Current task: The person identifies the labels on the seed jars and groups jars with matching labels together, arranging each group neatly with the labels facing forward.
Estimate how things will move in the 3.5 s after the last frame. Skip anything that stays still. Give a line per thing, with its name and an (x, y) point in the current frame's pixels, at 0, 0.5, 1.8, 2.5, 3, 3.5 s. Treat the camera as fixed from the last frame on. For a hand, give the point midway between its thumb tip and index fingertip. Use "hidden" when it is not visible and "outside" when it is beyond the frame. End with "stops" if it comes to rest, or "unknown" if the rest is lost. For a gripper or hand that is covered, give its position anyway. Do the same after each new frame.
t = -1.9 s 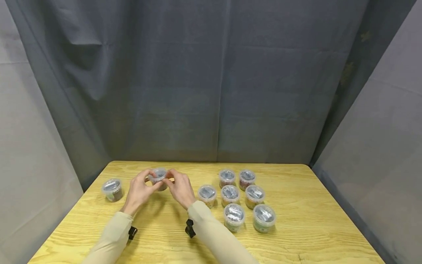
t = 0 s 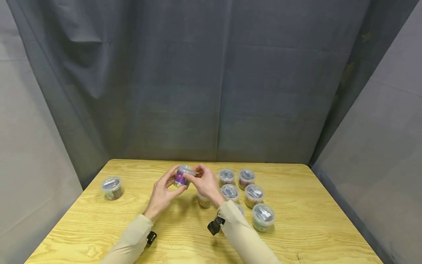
seed jar with purple label: (184, 176) (187, 177) (194, 175) (198, 175) (204, 172) (206, 171)
left hand: (190, 175) (193, 174) (200, 174) (204, 175) (208, 169) (211, 167)
right hand: (195, 173) (198, 172) (205, 170) (207, 170) (214, 169) (217, 170)

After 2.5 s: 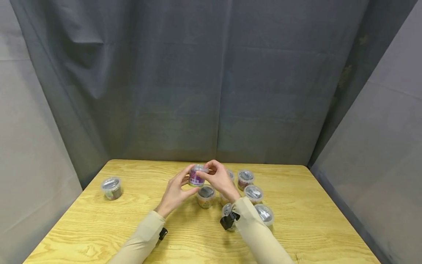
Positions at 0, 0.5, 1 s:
seed jar with purple label: (198, 175) (203, 172) (205, 171)
left hand: (203, 175) (207, 169) (210, 168)
right hand: (207, 170) (213, 169) (216, 170)

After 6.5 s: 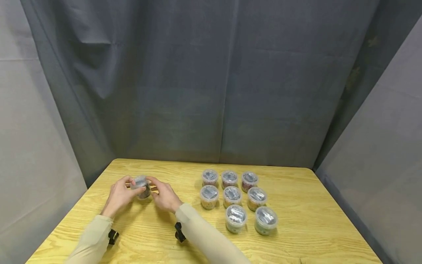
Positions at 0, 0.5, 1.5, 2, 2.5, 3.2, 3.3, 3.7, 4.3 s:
seed jar with green label: (140, 187) (153, 183) (173, 179) (175, 179) (181, 178) (187, 179) (188, 179) (191, 179) (196, 182)
left hand: (148, 185) (161, 176) (176, 175) (180, 176) (185, 176) (191, 178) (193, 179) (197, 179) (201, 179)
right hand: (156, 184) (164, 177) (181, 174) (184, 175) (189, 172) (195, 173) (196, 173) (198, 173) (205, 176)

